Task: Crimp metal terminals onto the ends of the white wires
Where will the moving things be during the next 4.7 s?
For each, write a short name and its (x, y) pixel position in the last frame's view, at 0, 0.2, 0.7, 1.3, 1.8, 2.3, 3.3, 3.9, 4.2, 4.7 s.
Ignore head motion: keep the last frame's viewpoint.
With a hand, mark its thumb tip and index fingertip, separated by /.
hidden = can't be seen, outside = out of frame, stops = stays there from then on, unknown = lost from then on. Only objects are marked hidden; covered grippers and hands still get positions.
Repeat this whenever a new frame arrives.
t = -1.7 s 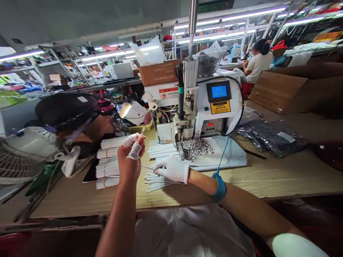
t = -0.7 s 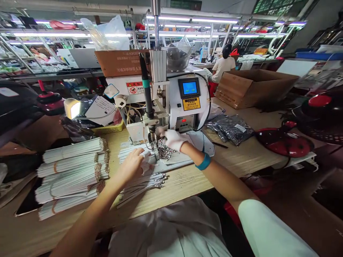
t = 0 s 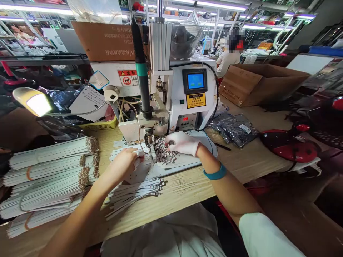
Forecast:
white wire: (140, 154) (137, 162) (141, 155) (141, 154) (143, 154) (143, 154) hidden hidden hidden hidden
left hand: (131, 162)/(139, 162) (131, 166)/(137, 168) (145, 158)/(143, 161) (147, 157)/(146, 159) (145, 157)/(145, 160) (144, 157)/(142, 161) (139, 164)/(144, 165) (145, 157)/(144, 160) (148, 156)/(147, 158) (148, 156)/(147, 158)
right hand: (169, 150)/(166, 148) (168, 156)/(166, 157) (159, 143)/(158, 143) (154, 151)/(154, 147) (154, 151)/(155, 147) (154, 151)/(155, 147) (161, 151)/(160, 150) (155, 151)/(155, 147) stops

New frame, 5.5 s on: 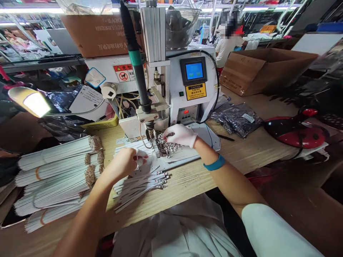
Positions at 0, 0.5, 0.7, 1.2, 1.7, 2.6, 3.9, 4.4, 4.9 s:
white wire: hidden (142, 153) (145, 156) (143, 150) (144, 150) (145, 149) (145, 148) (136, 192) hidden
left hand: (141, 161)/(145, 160) (139, 158)/(144, 159) (141, 163)/(147, 164) (149, 153)/(145, 155) (148, 152)/(145, 155) (147, 152)/(145, 154) (150, 150)/(149, 152) (146, 175)/(150, 172) (134, 150)/(140, 147)
right hand: (167, 140)/(164, 139) (161, 143)/(163, 139) (162, 140)/(163, 137) (158, 145)/(157, 141) (156, 145)/(156, 141) (156, 145)/(157, 141) (157, 145)/(157, 141) (166, 141)/(163, 140) (167, 145)/(165, 144)

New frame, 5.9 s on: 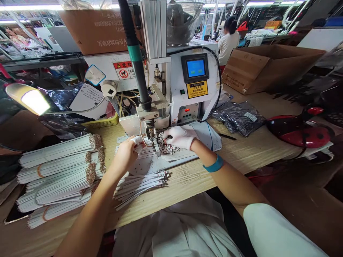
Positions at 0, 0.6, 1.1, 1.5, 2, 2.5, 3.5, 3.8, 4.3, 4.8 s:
white wire: (141, 145) (144, 148) (145, 148) (145, 148) (145, 147) (143, 150) (134, 174) (135, 177) (143, 195) (143, 195)
white wire: hidden hidden hidden hidden hidden hidden (142, 146) (143, 144) (133, 161) (142, 147)
left hand: (138, 147)/(144, 146) (149, 149)/(147, 151) (149, 151)/(149, 151) (148, 150)/(147, 152) (147, 151)/(144, 152) (144, 154)/(143, 155) (132, 152)/(136, 153) (130, 152)/(134, 153) (134, 162)/(138, 159) (133, 155)/(139, 154)
right hand: (167, 140)/(164, 140) (158, 143)/(157, 140) (158, 144)/(158, 140) (158, 145)/(158, 140) (158, 145)/(158, 140) (165, 134)/(164, 133) (151, 173)/(151, 174) (152, 175)/(154, 176) (151, 165)/(149, 165) (171, 154)/(167, 156)

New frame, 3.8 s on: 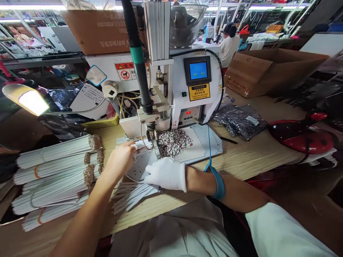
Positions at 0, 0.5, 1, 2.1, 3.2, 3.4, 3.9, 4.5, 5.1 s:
white wire: (134, 180) (141, 200) (141, 200) (141, 200) hidden hidden hidden hidden hidden
white wire: (143, 146) (132, 164) (141, 149) (132, 161) (143, 150) (144, 150) (145, 151) (145, 150) (143, 170)
left hand: (129, 155)/(133, 155) (133, 165)/(137, 162) (133, 158)/(139, 157) (93, 163)/(96, 159) (147, 153)/(147, 155) (148, 153)/(146, 156) (149, 153)/(145, 156) (149, 153)/(148, 155) (149, 164)/(150, 161)
right hand: (151, 179)/(153, 180) (150, 168)/(148, 168) (171, 158)/(167, 159) (142, 182)/(133, 183) (157, 146)/(157, 143) (156, 147)/(156, 144) (156, 147)/(157, 143) (156, 148)/(157, 143) (170, 143)/(167, 142)

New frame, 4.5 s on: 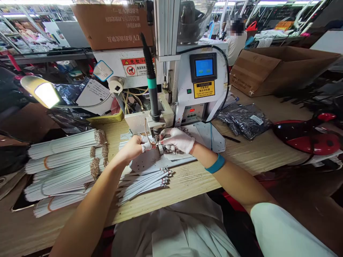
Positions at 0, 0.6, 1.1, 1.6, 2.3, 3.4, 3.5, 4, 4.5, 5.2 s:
white wire: (149, 146) (147, 165) hidden hidden hidden hidden hidden hidden hidden hidden
white wire: hidden hidden (146, 147) (146, 147) (149, 146) (147, 165) hidden hidden hidden hidden
left hand: (153, 148)/(151, 150) (153, 159)/(154, 157) (149, 147)/(150, 147) (152, 147)/(151, 149) (152, 148)/(150, 150) (152, 160)/(152, 159) (148, 154)/(148, 152) (145, 149)/(150, 150) (143, 150)/(149, 149) (152, 148)/(151, 149)
right hand: (160, 143)/(161, 139) (173, 139)/(170, 139) (169, 140)/(168, 140) (162, 142)/(161, 139) (161, 142)/(161, 139) (173, 140)/(170, 139) (173, 144)/(170, 143) (170, 139)/(167, 139) (167, 138)/(166, 137) (161, 143)/(161, 139)

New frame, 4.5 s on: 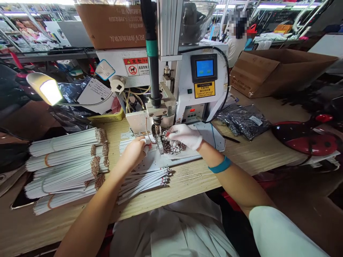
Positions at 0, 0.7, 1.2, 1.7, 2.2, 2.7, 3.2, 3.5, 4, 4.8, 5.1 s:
white wire: (147, 143) (147, 146) (149, 146) (150, 144) (147, 158) (145, 181) hidden hidden hidden hidden hidden
left hand: (143, 149)/(149, 148) (152, 147)/(151, 148) (154, 147)/(151, 149) (151, 147)/(150, 150) (151, 160)/(150, 162) (148, 173)/(151, 173) (144, 150)/(149, 149) (144, 149)/(148, 148) (153, 145)/(152, 147) (153, 146)/(149, 152) (152, 146)/(148, 151)
right hand: (167, 137)/(167, 136) (162, 142)/(162, 138) (162, 142)/(162, 139) (162, 142)/(162, 138) (171, 145)/(168, 145) (175, 143)/(170, 142) (174, 133)/(171, 133) (173, 133)/(170, 133) (170, 133)/(168, 134) (162, 142)/(162, 138) (162, 142)/(162, 138)

